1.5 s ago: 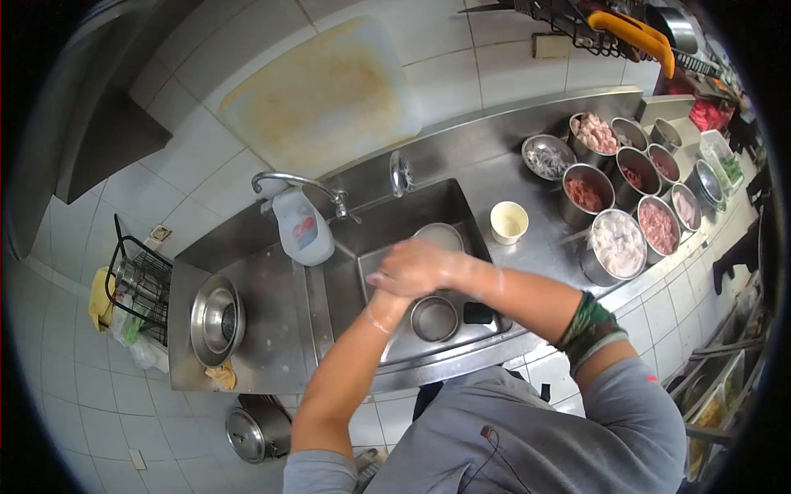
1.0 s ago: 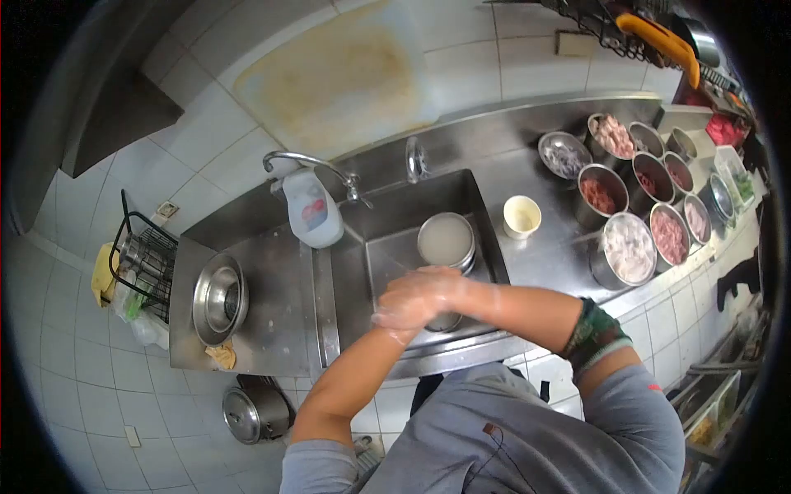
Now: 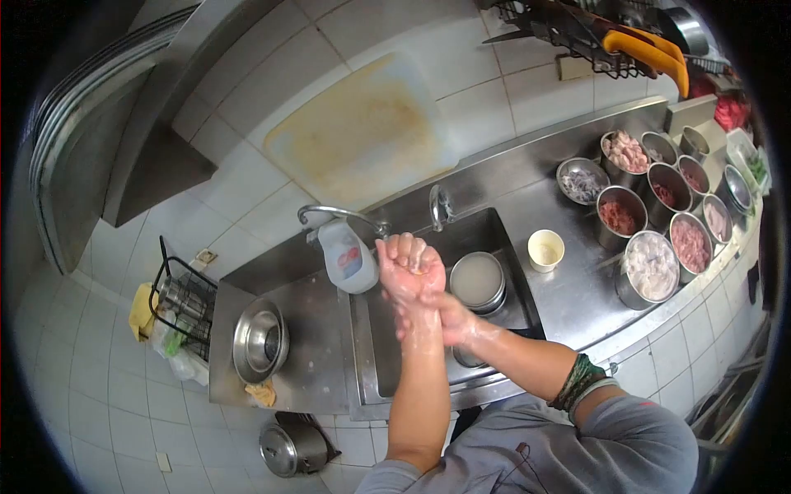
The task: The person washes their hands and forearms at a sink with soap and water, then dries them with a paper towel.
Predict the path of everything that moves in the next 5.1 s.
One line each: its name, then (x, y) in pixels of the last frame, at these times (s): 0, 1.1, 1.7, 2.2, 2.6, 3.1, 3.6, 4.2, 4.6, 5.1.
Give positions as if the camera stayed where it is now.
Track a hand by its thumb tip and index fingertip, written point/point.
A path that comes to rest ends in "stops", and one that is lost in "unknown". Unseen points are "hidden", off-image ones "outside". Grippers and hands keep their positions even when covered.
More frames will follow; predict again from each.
small orange soap bar: hidden hidden (468, 299) (515, 273) (547, 253) stops
left hand: (375, 237)/(392, 256) (475, 264)/(461, 257) (465, 287)/(491, 288) (473, 281)/(480, 284) (469, 261)/(479, 257) (457, 251)/(464, 248) (435, 269)/(448, 259) (358, 366)/(361, 358) (314, 417)/(317, 409) (322, 421)/(326, 416)
right hand: (417, 303)/(393, 305) (479, 255)/(449, 261) (476, 270)/(474, 292) (520, 243)/(521, 239) (491, 248)/(478, 246) (463, 259)/(447, 251) (442, 263)/(440, 272) (442, 248)/(440, 232) (441, 243)/(439, 230) (454, 285)/(459, 286)

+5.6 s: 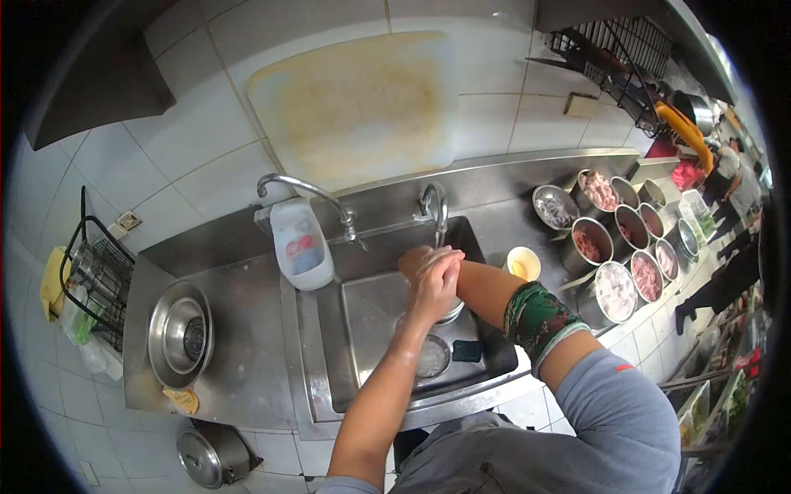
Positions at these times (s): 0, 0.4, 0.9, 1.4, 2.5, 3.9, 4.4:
left hand: (450, 262)/(455, 254) (447, 241)/(443, 244) (453, 257)/(444, 258) (434, 250)/(434, 261) (497, 290)/(497, 288) (427, 256)/(435, 250) (457, 241)/(429, 247)
right hand: (412, 276)/(412, 273) (446, 252)/(447, 247) (434, 278)/(427, 269) (434, 261)/(415, 262) (401, 267)/(400, 267) (438, 249)/(426, 252) (434, 246)/(411, 249)

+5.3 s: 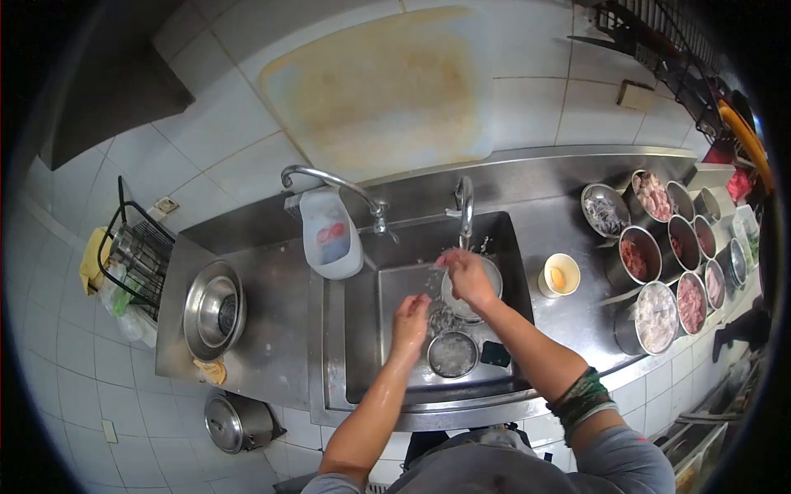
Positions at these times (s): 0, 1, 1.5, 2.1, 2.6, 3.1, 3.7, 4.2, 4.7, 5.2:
left hand: (425, 297)/(429, 299) (344, 358)/(348, 358) (436, 299)/(439, 295) (478, 247)/(480, 250) (462, 273)/(483, 282) (447, 245)/(464, 249) (476, 251)/(465, 250) (443, 235)/(455, 242) (447, 257)/(455, 255) (451, 245)/(453, 241)
right hand: (455, 255)/(451, 263) (398, 391)/(349, 378) (467, 282)/(464, 276) (464, 249)/(451, 253) (462, 234)/(452, 250) (472, 260)/(477, 253) (464, 255)/(441, 252) (457, 250)/(444, 251) (463, 260)/(457, 257) (484, 298)/(485, 290)

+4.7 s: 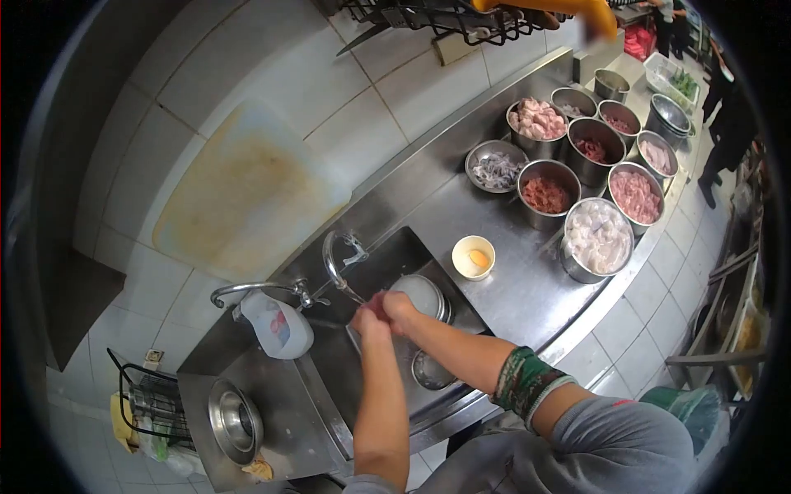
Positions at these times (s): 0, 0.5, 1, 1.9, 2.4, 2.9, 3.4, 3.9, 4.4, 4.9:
small paper cup: (473, 257) (473, 257) (467, 258) outside outside outside outside hidden hidden hidden
chrome gooseneck faucet with lever handle: (340, 254) (340, 254) (344, 255) (350, 279) hidden hidden hidden hidden hidden hidden
left hand: (364, 298)/(370, 293) (367, 285)/(368, 280) (370, 262)/(356, 254) (449, 341)/(435, 326) (602, 331)/(600, 321) (640, 382)/(636, 380) (710, 431)/(710, 422) unknown
right hand: (379, 293)/(371, 294) (417, 314)/(417, 306) (480, 284)/(478, 279) outside outside outside outside unknown

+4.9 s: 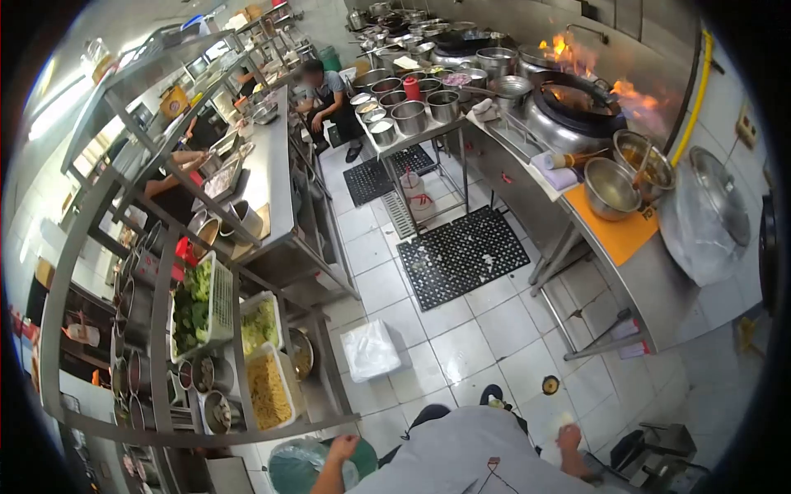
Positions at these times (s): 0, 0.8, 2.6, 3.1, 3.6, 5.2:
small paper cup: (562, 426) (489, 220) hidden hidden hidden (313, 167)
left hand: (359, 438)/(357, 438) (376, 291)/(375, 294) unknown
right hand: (563, 428)/(562, 431) (507, 223)/(507, 223) unknown

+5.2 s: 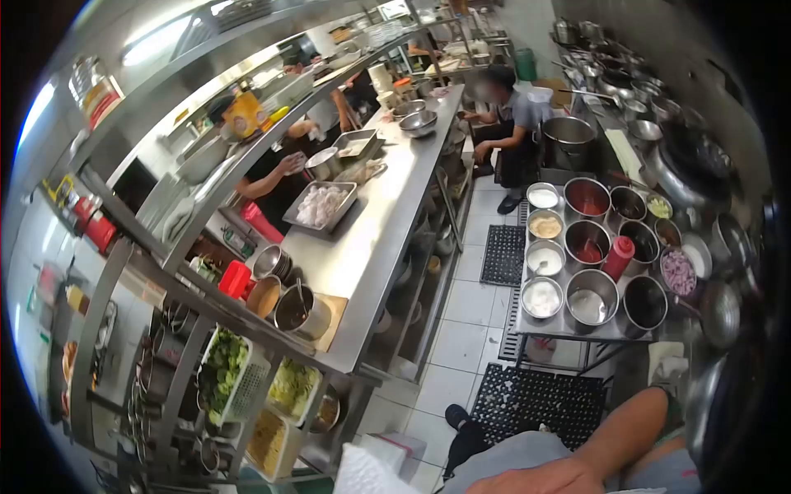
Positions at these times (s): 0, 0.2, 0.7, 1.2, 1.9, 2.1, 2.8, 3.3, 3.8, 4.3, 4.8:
white paper towel: (368, 473) (519, 491) (472, 425) (481, 470) hidden hidden outside (434, 382) (460, 433) (439, 353) (443, 381)
left hand: outside outside (484, 454)/(488, 436) (371, 447)/(368, 425) (426, 421)/(431, 406) (425, 424)/(430, 410) (426, 421)/(429, 406) (505, 335)/(507, 312) (350, 275)/(359, 271) (415, 423)/(425, 377) (470, 387)/(462, 371)

